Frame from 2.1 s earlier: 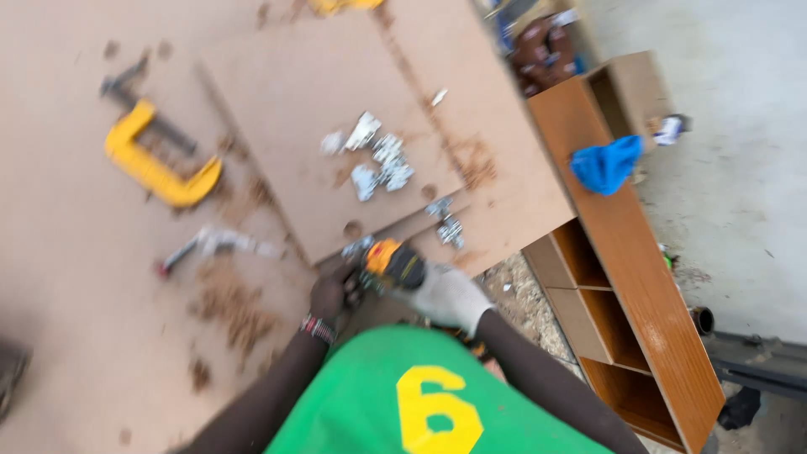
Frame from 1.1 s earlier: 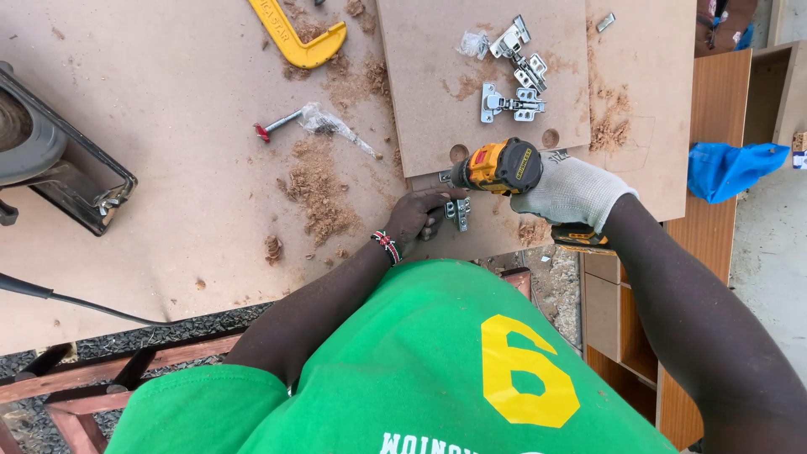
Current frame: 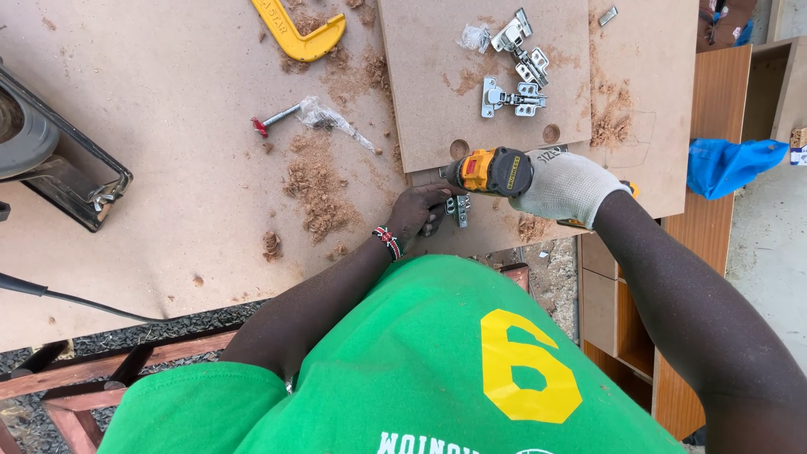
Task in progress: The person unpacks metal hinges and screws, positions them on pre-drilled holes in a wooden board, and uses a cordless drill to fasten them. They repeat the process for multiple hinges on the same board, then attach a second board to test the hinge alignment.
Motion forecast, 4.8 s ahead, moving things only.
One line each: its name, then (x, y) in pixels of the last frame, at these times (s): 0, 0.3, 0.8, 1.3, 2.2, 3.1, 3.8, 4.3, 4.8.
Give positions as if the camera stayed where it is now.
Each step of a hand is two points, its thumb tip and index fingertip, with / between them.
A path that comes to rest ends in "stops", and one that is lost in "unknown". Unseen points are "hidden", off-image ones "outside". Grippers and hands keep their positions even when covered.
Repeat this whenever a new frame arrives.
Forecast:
yellow and black cordless drill: (493, 172) (493, 193) (528, 233) (763, 139) (770, 140) stops
silver cabinet hinge: (512, 98) (512, 98) (512, 98) (528, 98) (503, 156) (538, 231) (478, 183) (465, 155) (459, 162)
silver cabinet hinge: (521, 48) (521, 48) (521, 48) (521, 48) (521, 48) (575, 125) (564, 147) stops
left hand: (447, 194)/(459, 187) (448, 195)/(459, 191) (446, 193)/(461, 189) (523, 129)/(510, 108) (504, 155)/(507, 169) (533, 240)/(524, 244) (482, 173)/(458, 182) (475, 144)/(442, 124) (461, 137)/(431, 108)
right hand: (514, 183)/(521, 188) (507, 210)/(512, 207) (531, 252)/(530, 235) (700, 137)/(719, 124) (596, 135)/(596, 118) (585, 128)/(585, 116) (570, 150)/(570, 130) (577, 153)/(578, 130) (570, 146)/(573, 129)

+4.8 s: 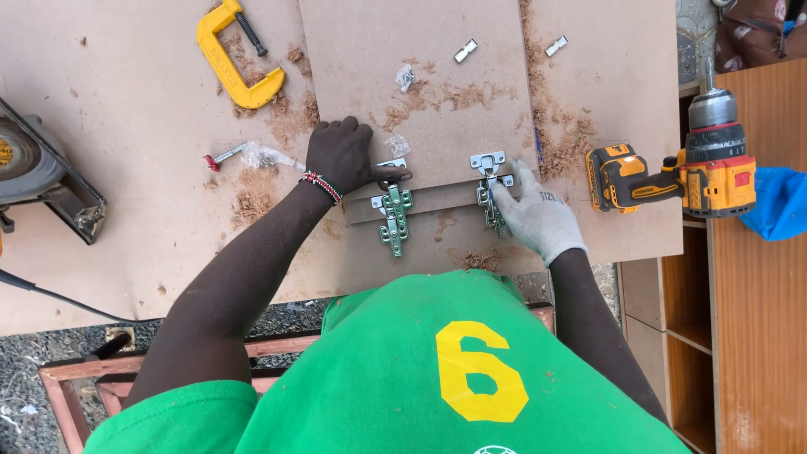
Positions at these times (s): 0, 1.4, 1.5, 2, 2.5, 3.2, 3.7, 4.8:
brown MDF door panel: (417, 73) (417, 73) (417, 73) (417, 73) (417, 73) (408, 50) (382, 62) (337, 76)
brown MDF door panel: (441, 198) (441, 198) (441, 198) (441, 198) (441, 198) (427, 195) (431, 180) (543, 115)
silver cabinet hinge: (396, 195) (388, 185) (389, 185) (394, 196) (388, 193) (376, 191) (340, 186) (297, 194)
silver cabinet hinge: (490, 180) (488, 180) (488, 180) (488, 180) (488, 180) (488, 180) (477, 163) (442, 155)
small metal hinge cover plate: (465, 52) (465, 52) (460, 52) (560, 70) (561, 97) (561, 97) (561, 97) hidden
left hand: (392, 172)/(364, 145) (411, 212)/(386, 169) (414, 224)/(386, 168) (411, 237)/(387, 189) (402, 214)/(370, 175) (347, 157)/(334, 169) (293, 145)/(296, 170) (242, 154)/(250, 191)
right hand: (490, 180)/(508, 163) (502, 63)/(495, 37) (471, 59)/(461, 42) (551, 77)/(562, 78) (540, 152)/(550, 143) (477, 218)/(512, 211) (491, 206)/(494, 205) (547, 164)/(548, 147)

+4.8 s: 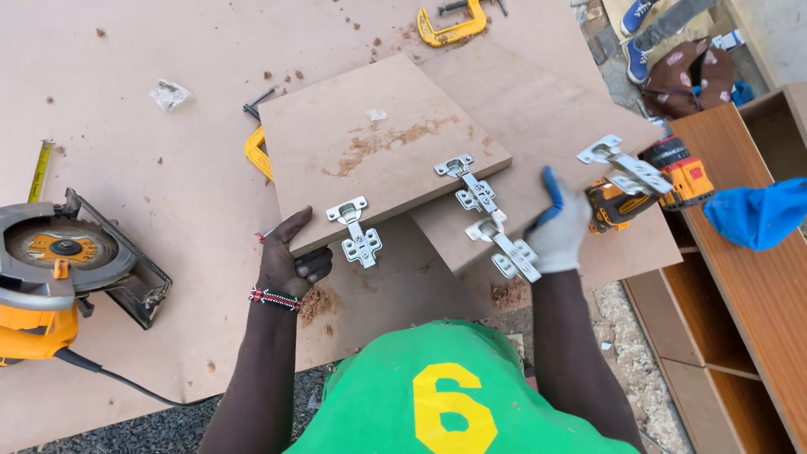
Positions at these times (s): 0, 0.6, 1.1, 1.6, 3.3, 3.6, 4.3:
brown MDF door panel: (376, 145) (358, 156) (357, 193) (367, 249) (466, 253) stops
brown MDF door panel: (536, 145) (552, 144) (572, 143) (508, 148) (395, 148) (333, 117) (390, 92)
silver cabinet hinge: (356, 232) (357, 254) (406, 279) (410, 299) stops
silver cabinet hinge: (468, 183) (461, 208) hidden hidden (491, 266) stops
left hand: (309, 209)/(317, 236) (317, 238)/(309, 258) (366, 262)/(362, 280) (381, 278)/(361, 305) (317, 209)/(297, 245) (298, 164)/(277, 157) (287, 147)/(266, 163)

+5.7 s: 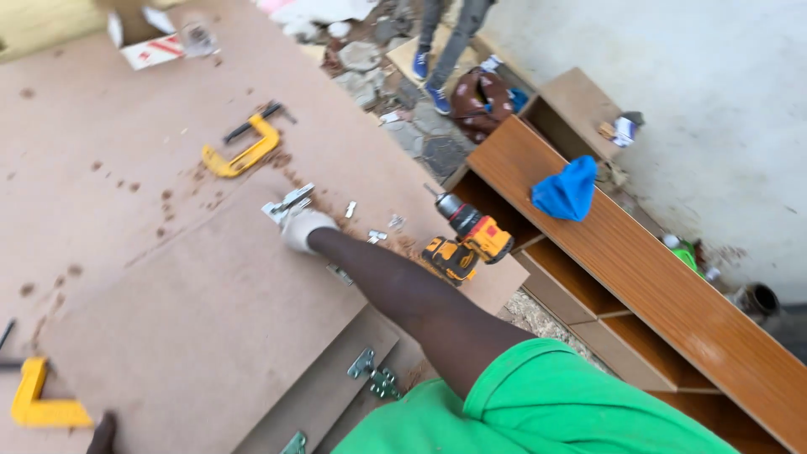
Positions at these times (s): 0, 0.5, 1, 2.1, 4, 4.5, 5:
brown MDF door panel: (208, 334) (208, 307) (218, 326) (226, 341) (234, 319) (235, 302) (239, 305)
right hand: (280, 223)/(287, 221) (281, 218)/(298, 217) (298, 229)/(305, 229) (358, 360)/(356, 287) (359, 332)/(379, 283) (349, 308)/(366, 267) (420, 316)/(414, 307)

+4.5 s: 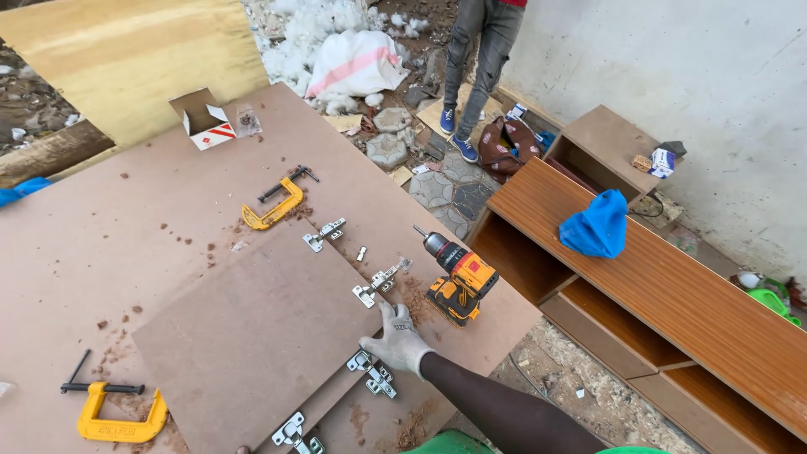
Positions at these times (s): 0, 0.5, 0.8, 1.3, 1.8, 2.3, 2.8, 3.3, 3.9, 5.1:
yellow and black cordless drill: (467, 269) (467, 269) (473, 271) (470, 278) (446, 368) (426, 390) (438, 391) (439, 401) (439, 378) (356, 337)
right hand: (360, 345)/(380, 307) (427, 354)/(424, 346) (464, 316)/(485, 294) (451, 293)/(454, 284) (432, 392)/(434, 392) (414, 414)/(415, 399) (422, 413)/(428, 399) (441, 418)/(434, 403) (434, 400)/(444, 407) (390, 358)/(407, 360)

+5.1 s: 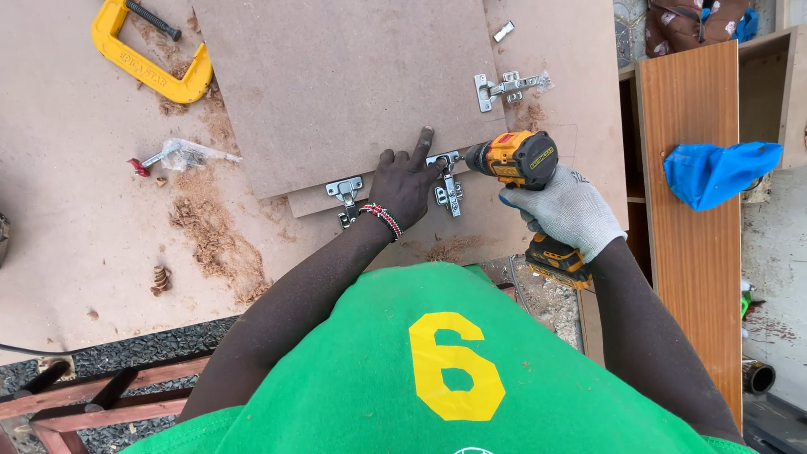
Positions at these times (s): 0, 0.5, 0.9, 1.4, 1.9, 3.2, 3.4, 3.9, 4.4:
yellow and black cordless drill: (517, 159) (513, 148) (506, 144) (508, 144) (502, 146) (514, 219) (508, 235) (495, 262) (488, 266)
left hand: (427, 181)/(446, 165) (428, 179)/(445, 164) (429, 181)/(444, 166) (431, 180)/(447, 165) (430, 179)/(446, 167) (380, 168)/(398, 141) (381, 170)/(389, 150) (427, 172)/(429, 151) (418, 175)/(421, 152)
right hand: (501, 192)/(516, 204) (501, 187)/(519, 198) (511, 184)/(527, 187) (535, 199)/(525, 180) (506, 175)/(520, 170) (493, 247)/(503, 236) (484, 262)/(487, 233) (468, 275)/(479, 245) (457, 278)/(466, 252)

